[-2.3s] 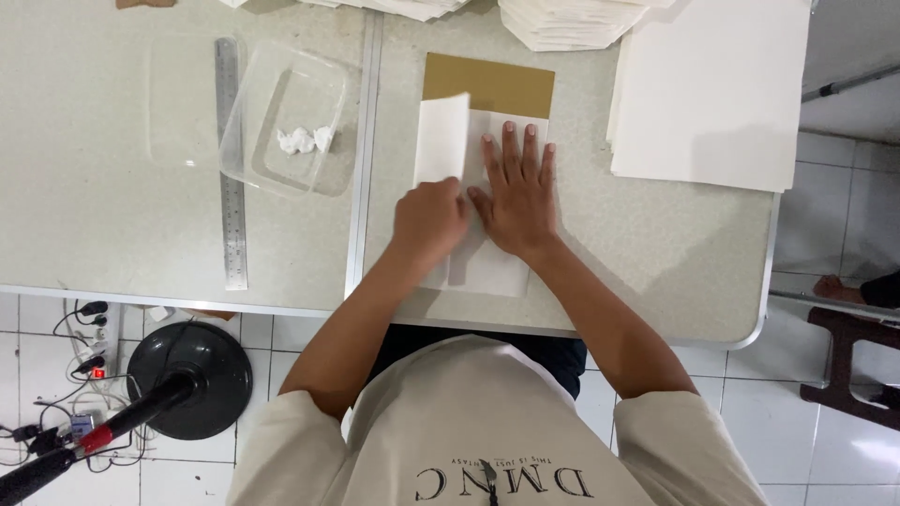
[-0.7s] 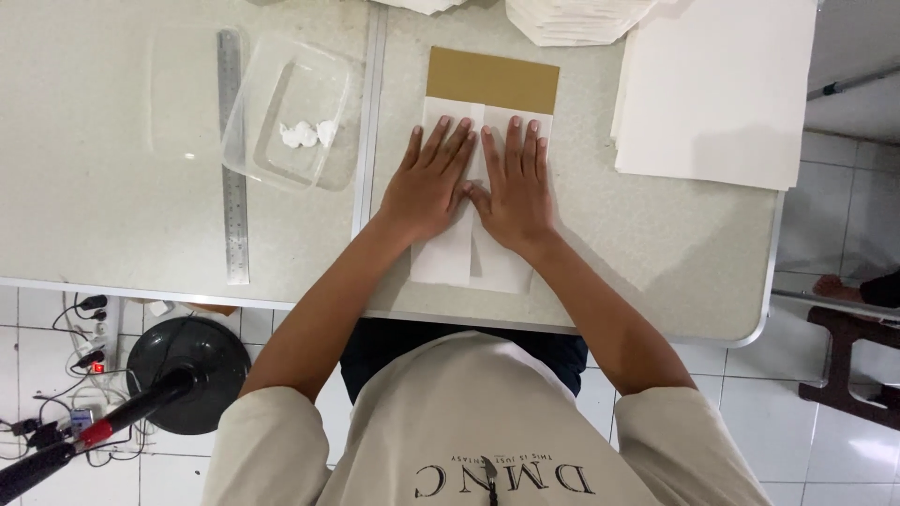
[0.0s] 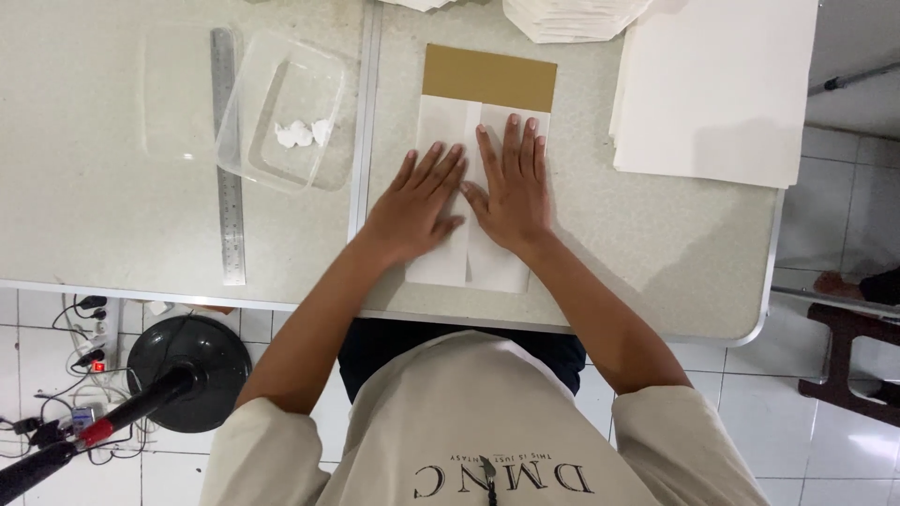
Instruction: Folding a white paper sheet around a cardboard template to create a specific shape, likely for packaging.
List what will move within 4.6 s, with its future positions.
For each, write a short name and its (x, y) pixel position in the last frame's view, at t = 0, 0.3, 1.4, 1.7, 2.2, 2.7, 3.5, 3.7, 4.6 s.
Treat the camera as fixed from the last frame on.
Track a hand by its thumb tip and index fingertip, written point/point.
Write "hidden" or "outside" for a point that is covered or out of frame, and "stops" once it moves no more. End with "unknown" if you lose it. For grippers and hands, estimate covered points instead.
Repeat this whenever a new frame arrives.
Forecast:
left hand: (461, 216)/(466, 160) (435, 248)/(446, 181) (412, 284)/(436, 169) (470, 248)/(463, 141) (486, 272)/(462, 172) (506, 244)/(464, 153) (525, 213)/(484, 123) (486, 204)/(467, 111) (424, 289)/(429, 173)

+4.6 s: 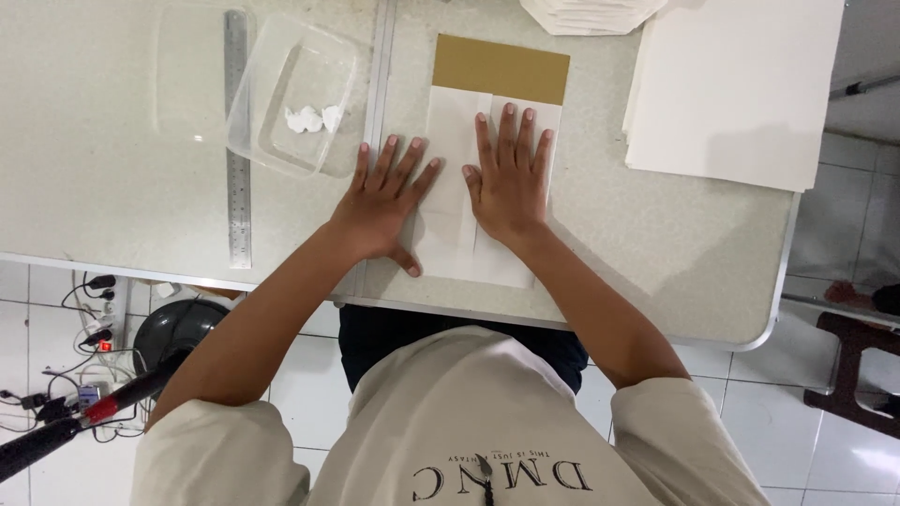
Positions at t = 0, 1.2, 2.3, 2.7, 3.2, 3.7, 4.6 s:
clear plastic tub of white paste: (300, 98) (300, 98) (300, 98) (300, 98) (300, 98) (308, 99) (321, 104)
left hand: (429, 279)/(438, 163) (486, 190)/(461, 97) (499, 174)/(477, 112) (496, 169)/(479, 111) (395, 161)/(388, 111) (395, 160)/(384, 113) (421, 150)/(409, 105)
right hand: (469, 165)/(478, 117) (488, 159)/(495, 115) (485, 197)/(500, 152) (474, 226)/(499, 177) (371, 147)/(356, 118) (358, 98)/(366, 124) (364, 107)/(370, 137)

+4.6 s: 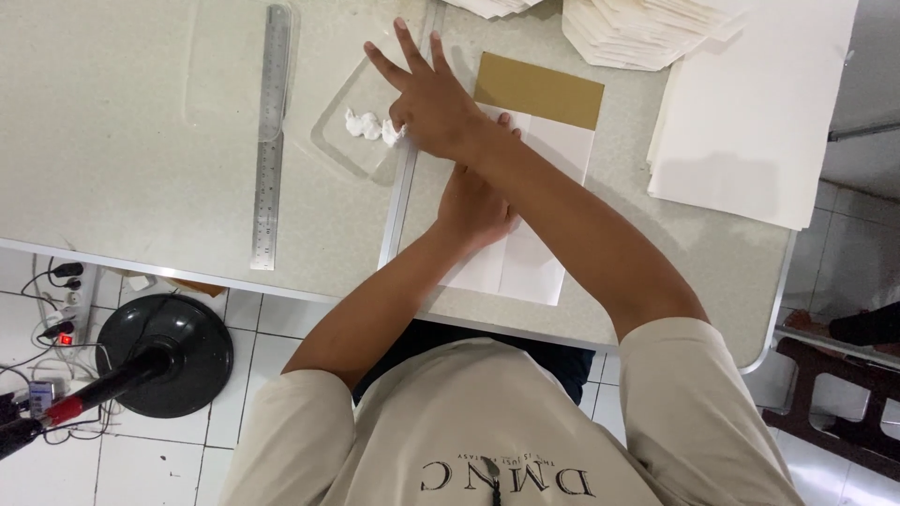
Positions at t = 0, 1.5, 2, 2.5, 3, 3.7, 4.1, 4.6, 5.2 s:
clear plastic tub of white paste: (366, 110) (363, 125) (369, 128) stops
left hand: (457, 164)/(453, 118) (501, 168)/(495, 122) (514, 173)/(508, 125) (526, 180)/(519, 130) (531, 193)/(526, 138) (524, 181)/(519, 106) (507, 121)/(520, 76) (485, 104)/(510, 96) (488, 104)/(512, 96)
right hand: (408, 117)/(412, 147) (422, 143)/(380, 166) (399, 147)/(345, 112) (395, 146)/(411, 157) (428, 141)/(430, 93) (555, 189)/(559, 140) (559, 188)/(560, 136) (534, 169)/(531, 122) (536, 166)/(520, 123)

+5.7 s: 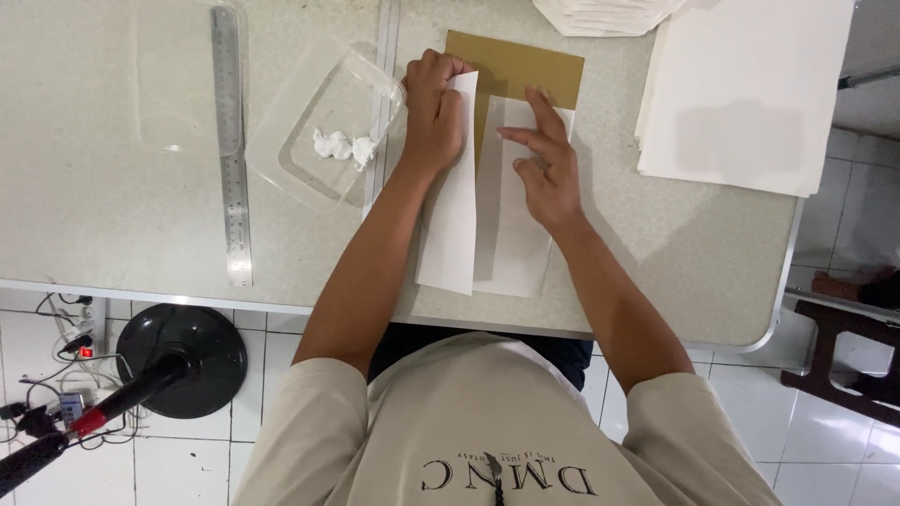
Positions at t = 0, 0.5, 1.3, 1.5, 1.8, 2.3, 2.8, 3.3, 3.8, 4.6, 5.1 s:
right hand: (524, 159)/(499, 134) (509, 195)/(487, 151) (507, 224)/(484, 183) (506, 225)/(481, 194) (514, 230)/(477, 212) (498, 229)/(475, 211) (496, 235)/(479, 226) (500, 234)/(477, 213) (495, 246)/(473, 233) (524, 191)/(487, 152) (513, 196)/(479, 161)

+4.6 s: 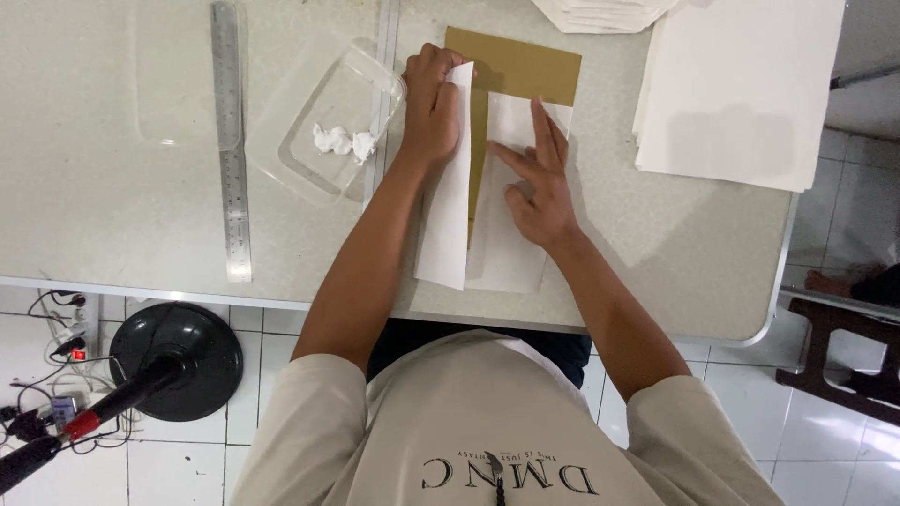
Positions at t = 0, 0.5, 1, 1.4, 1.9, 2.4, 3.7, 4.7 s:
right hand: (525, 187)/(489, 147) (513, 191)/(480, 156) (514, 150)/(493, 102) (537, 166)/(521, 121) (507, 243)/(483, 215) (517, 243)/(487, 208) (498, 267)/(467, 258) (512, 233)/(477, 202)

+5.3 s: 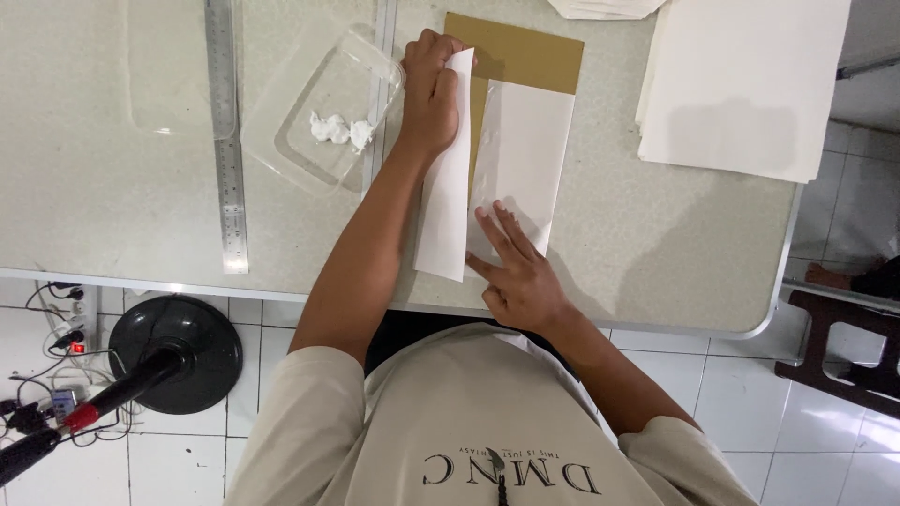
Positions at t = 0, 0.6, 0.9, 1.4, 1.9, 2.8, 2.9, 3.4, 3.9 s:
clear plastic tub of white paste: (323, 108) (323, 108) (323, 108) (324, 117) (337, 127) (335, 131) (333, 132) (322, 121) (329, 130)
left hand: (444, 73)/(473, 68) (444, 72)/(473, 66) (440, 78)/(470, 68) (442, 86)/(368, 24) (451, 77)/(410, 20) (451, 81)/(469, 56) (451, 86)/(468, 60) (456, 86)/(470, 62) (461, 84)/(473, 65)
right hand: (500, 275)/(464, 262) (512, 263)/(474, 247) (435, 141)/(418, 122) (393, 125)/(323, 45) (392, 131)/(321, 74) (385, 146)/(312, 78) (384, 140)/(309, 84) (399, 130)/(346, 153) (379, 134)/(317, 74)

